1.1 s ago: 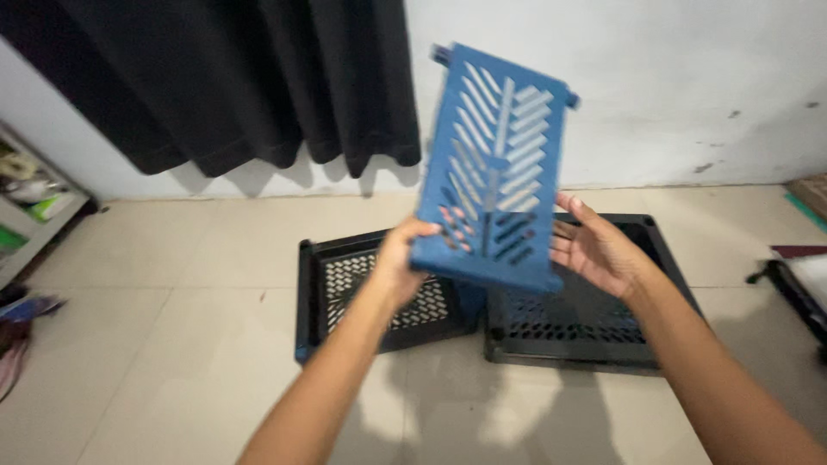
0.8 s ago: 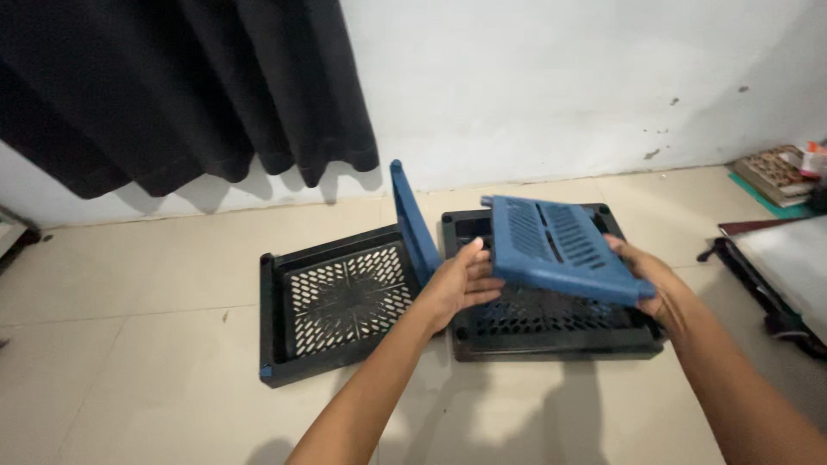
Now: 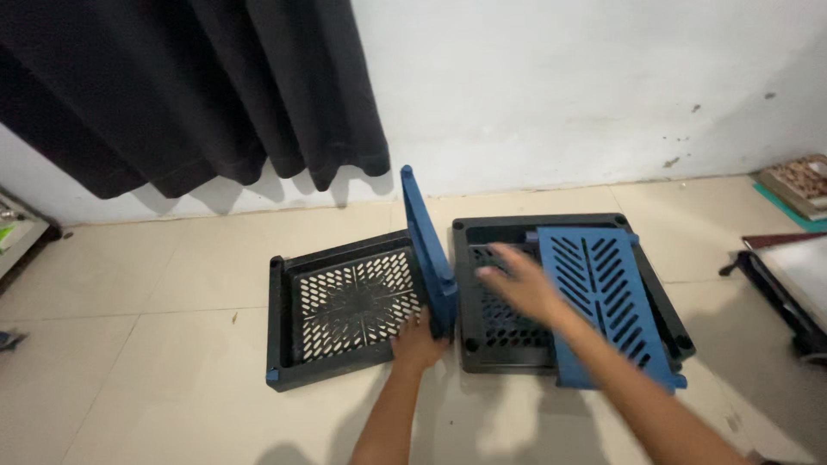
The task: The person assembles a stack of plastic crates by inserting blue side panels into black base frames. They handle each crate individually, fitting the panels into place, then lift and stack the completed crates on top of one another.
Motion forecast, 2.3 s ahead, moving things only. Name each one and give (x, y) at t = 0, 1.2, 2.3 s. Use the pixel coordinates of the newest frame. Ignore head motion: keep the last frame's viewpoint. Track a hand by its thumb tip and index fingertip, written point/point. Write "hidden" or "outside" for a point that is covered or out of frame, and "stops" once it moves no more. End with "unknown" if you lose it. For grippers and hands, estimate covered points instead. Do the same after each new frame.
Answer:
blue slotted side panel: (429, 252) (403, 303) (305, 323)
black crate base frame: (355, 307) (295, 350) (270, 334)
left hand: (447, 343)/(420, 305) (422, 386)/(417, 382) (356, 408)/(342, 393)
right hand: (481, 274)/(491, 245) (428, 382)/(445, 385) (333, 448)/(317, 435)

